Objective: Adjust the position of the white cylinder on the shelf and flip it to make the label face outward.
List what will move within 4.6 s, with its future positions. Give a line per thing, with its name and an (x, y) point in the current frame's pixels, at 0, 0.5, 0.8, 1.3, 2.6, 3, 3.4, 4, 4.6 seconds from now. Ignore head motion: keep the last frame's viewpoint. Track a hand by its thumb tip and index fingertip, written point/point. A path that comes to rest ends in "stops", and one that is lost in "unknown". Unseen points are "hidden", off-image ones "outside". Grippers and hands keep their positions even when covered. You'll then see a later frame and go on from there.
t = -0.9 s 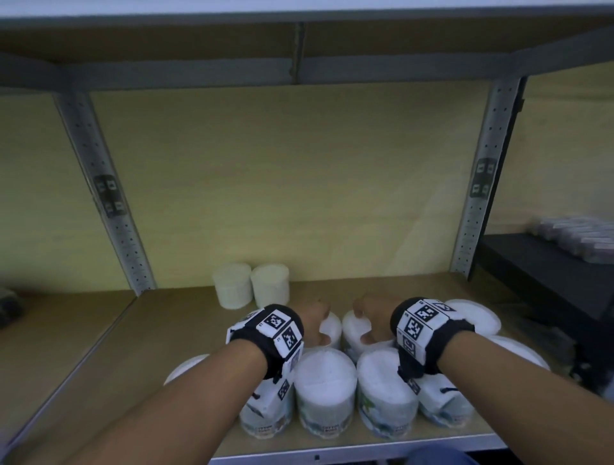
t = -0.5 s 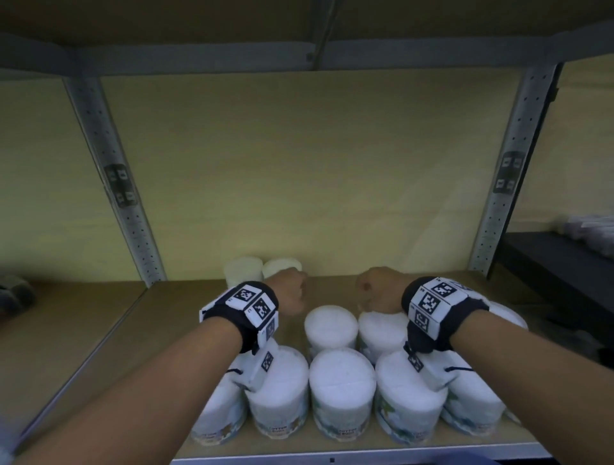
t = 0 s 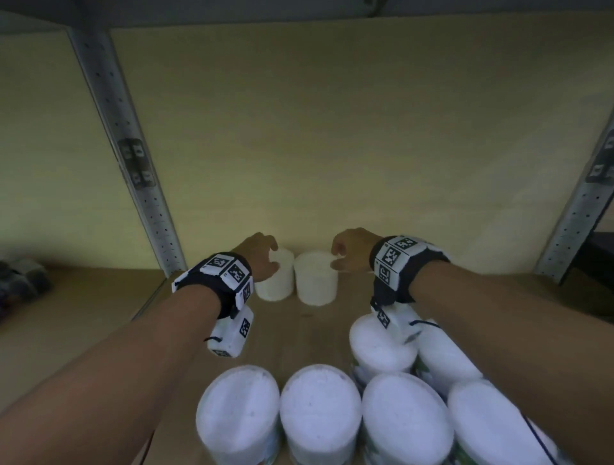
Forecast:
left hand: (279, 263)/(274, 247) (283, 265)/(277, 251) (283, 265)/(277, 251) (282, 267)/(277, 252) (283, 268)/(278, 253) (283, 268)/(279, 253) (282, 268)/(279, 253) (269, 260)/(283, 250) (277, 267)/(285, 252)
right hand: (331, 262)/(336, 253) (310, 273)/(317, 254) (309, 274)/(314, 253) (312, 266)/(317, 250) (318, 259)/(310, 248) (309, 267)/(315, 250) (317, 268)/(308, 248) (317, 264)/(309, 248) (317, 273)/(308, 252)

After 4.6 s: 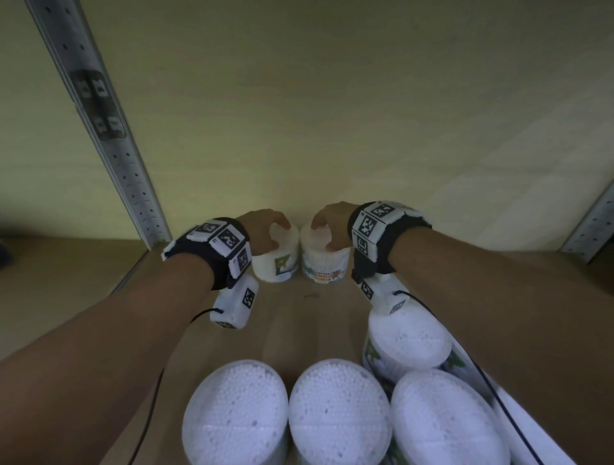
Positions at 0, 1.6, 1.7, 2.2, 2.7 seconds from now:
white cylindrical cotton swab tub: (276, 255) (278, 250) (277, 250) (270, 271) (255, 317)
white cylindrical cotton swab tub: (324, 254) (324, 254) (323, 254) (322, 271) (315, 306)
left hand: (278, 240)/(287, 223) (284, 236)/(283, 217) (284, 236)/(284, 218) (276, 258)/(279, 237) (260, 310)/(265, 280)
right hand: (325, 247)/(314, 222) (325, 244)/(316, 220) (327, 245)/(317, 220) (327, 257)/(316, 231) (315, 316)/(314, 289)

